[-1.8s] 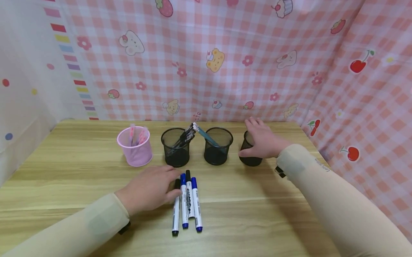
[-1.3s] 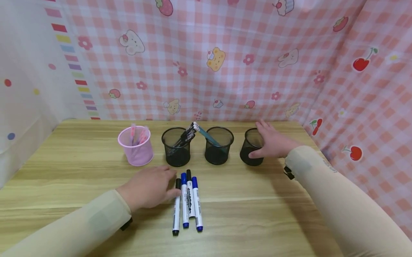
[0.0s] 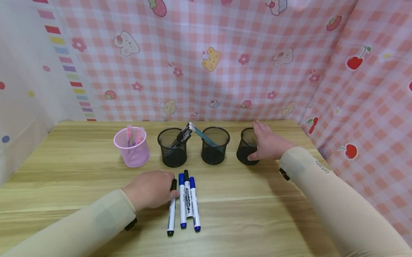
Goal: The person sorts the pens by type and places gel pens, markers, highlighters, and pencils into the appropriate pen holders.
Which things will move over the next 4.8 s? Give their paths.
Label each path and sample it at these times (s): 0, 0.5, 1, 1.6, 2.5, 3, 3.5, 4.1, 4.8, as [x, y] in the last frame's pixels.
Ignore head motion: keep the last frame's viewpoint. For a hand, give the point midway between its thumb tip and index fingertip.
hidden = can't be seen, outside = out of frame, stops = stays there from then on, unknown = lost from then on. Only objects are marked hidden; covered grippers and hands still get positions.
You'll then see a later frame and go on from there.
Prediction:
slim white marker with black cap and black end: [172, 207] [171, 207] [169, 207] [165, 207] [167, 193] [182, 180] [191, 165] [199, 152] [203, 139]
left hand: [175, 187] [176, 185] [175, 187] [175, 183] [181, 167] [187, 157] [191, 144] [191, 135] [193, 128]

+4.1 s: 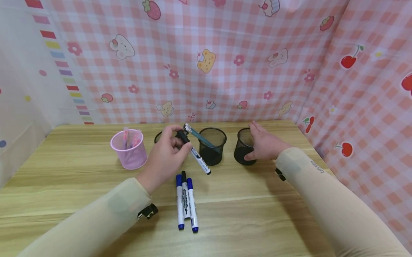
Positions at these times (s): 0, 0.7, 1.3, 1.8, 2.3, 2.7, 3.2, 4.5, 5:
slim white marker with black cap and black end: [195, 153] [199, 140] [208, 138] [215, 134] [221, 131] [227, 128] [233, 128] [239, 136] [245, 141]
left hand: [188, 136] [189, 129] [196, 127] [202, 124] [209, 122] [215, 120] [222, 119] [231, 126] [233, 130]

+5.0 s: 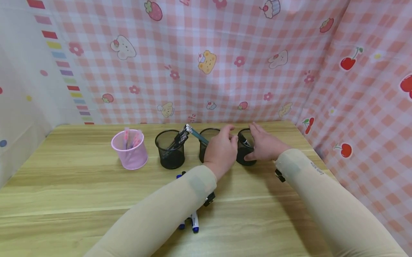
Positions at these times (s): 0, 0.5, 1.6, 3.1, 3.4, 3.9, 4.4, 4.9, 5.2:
white marker with blue cap: [182, 226] [182, 226] [182, 226] [175, 202] [173, 203] [170, 202] [170, 199] [176, 190] [183, 184]
left hand: [233, 131] [230, 144] [183, 173] [179, 183] [178, 183] [178, 179] [180, 174] [183, 165] [186, 160]

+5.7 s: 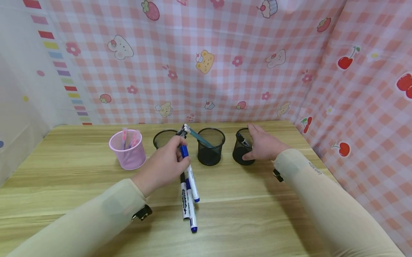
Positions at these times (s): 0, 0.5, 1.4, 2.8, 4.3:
white marker with blue cap: [191, 174] [197, 167] [209, 147] [228, 134] [241, 139]
left hand: [189, 150] [192, 147] [198, 135] [216, 127] [229, 134]

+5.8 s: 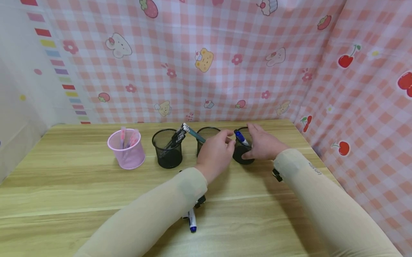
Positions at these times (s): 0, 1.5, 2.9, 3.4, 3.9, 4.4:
white marker with black cap and bold lettering: [184, 206] [184, 206] [175, 197] [171, 200] [170, 197] [172, 189]
left hand: [232, 136] [189, 168] [181, 180] [179, 184] [180, 175] [182, 165]

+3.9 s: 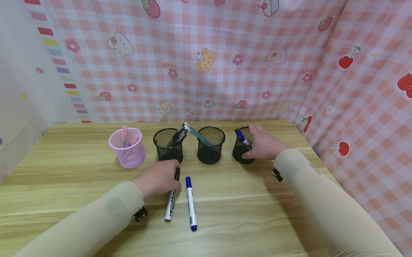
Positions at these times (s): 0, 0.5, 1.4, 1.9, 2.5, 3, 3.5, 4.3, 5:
white marker with black cap and bold lettering: [173, 195] [175, 187] [192, 169] [200, 160] [206, 156] [210, 152] [217, 145] [227, 133] [233, 129]
left hand: [181, 174] [183, 164] [194, 149] [200, 141] [204, 139] [206, 137] [211, 131] [217, 121] [221, 119]

